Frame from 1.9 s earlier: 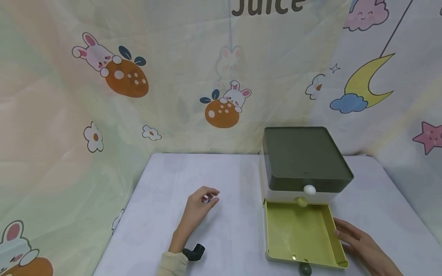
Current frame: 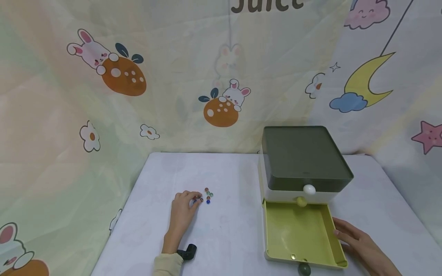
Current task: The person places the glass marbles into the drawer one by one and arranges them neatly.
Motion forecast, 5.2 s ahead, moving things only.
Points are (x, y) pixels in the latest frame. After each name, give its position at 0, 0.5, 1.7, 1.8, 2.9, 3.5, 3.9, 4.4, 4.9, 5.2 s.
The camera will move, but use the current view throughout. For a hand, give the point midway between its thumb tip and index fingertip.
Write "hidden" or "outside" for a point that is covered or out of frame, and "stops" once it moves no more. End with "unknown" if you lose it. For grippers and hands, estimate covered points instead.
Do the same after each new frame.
amber-swirl glass marble: (199, 195) (201, 196) (209, 196) (213, 197) (246, 202) (269, 212) (284, 219) (298, 224) stops
left hand: (202, 200) (203, 202) (211, 198) (214, 199) (249, 205) (273, 216) (287, 222) (302, 227) stops

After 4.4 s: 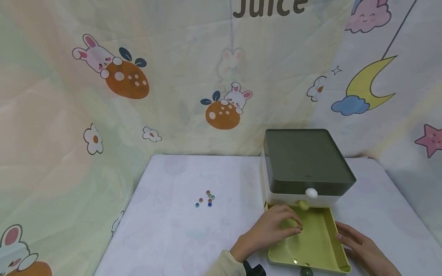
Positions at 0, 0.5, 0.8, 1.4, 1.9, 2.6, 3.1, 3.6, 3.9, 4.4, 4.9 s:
amber-swirl glass marble: (300, 228) (303, 229) (301, 228) hidden hidden (303, 258) stops
left hand: (304, 231) (307, 231) (306, 231) (303, 240) (299, 241) (302, 237) (278, 230) (251, 214) (237, 206) (220, 199) (213, 199)

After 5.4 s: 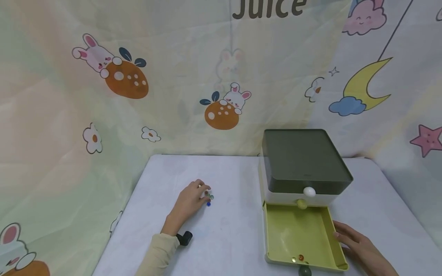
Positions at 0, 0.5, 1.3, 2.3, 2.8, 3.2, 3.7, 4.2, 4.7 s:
red-swirl glass marble: (207, 192) (207, 192) (206, 193) (225, 196) (240, 203) (256, 212) (277, 224) (296, 230) (295, 228)
left hand: (211, 196) (208, 197) (207, 195) (226, 200) (243, 207) (259, 216) (281, 229) (299, 233) (299, 233)

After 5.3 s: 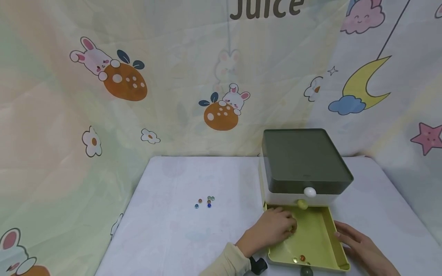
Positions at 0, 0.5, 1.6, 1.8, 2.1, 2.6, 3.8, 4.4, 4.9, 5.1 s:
red-swirl glass marble: (292, 229) hidden (298, 256) stops
left hand: (296, 235) (294, 237) (293, 232) (288, 227) (276, 218) (242, 203) (200, 204) stops

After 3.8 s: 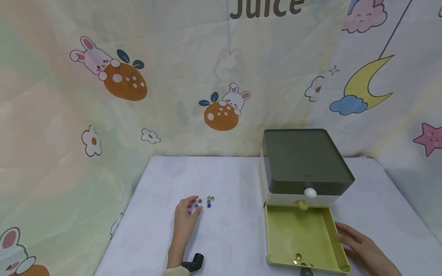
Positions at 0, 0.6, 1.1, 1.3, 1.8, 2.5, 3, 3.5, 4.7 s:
light blue glass marble: (196, 205) (196, 205) (197, 206) (197, 206) (202, 204) (208, 203) (221, 201) (239, 204) (288, 220)
left hand: (200, 204) (200, 208) (199, 207) (200, 207) (204, 205) (211, 205) (224, 203) (242, 205) (293, 224)

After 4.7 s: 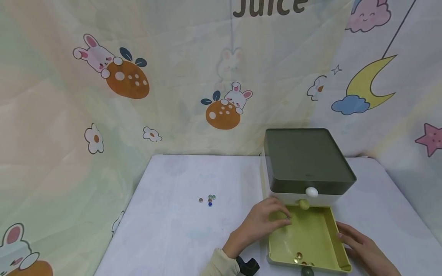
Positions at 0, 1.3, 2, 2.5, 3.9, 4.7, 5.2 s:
light blue glass marble: (289, 219) hidden hidden (306, 258) stops
left hand: (294, 223) (309, 243) (306, 245) (304, 237) (232, 204) (213, 197) (207, 199)

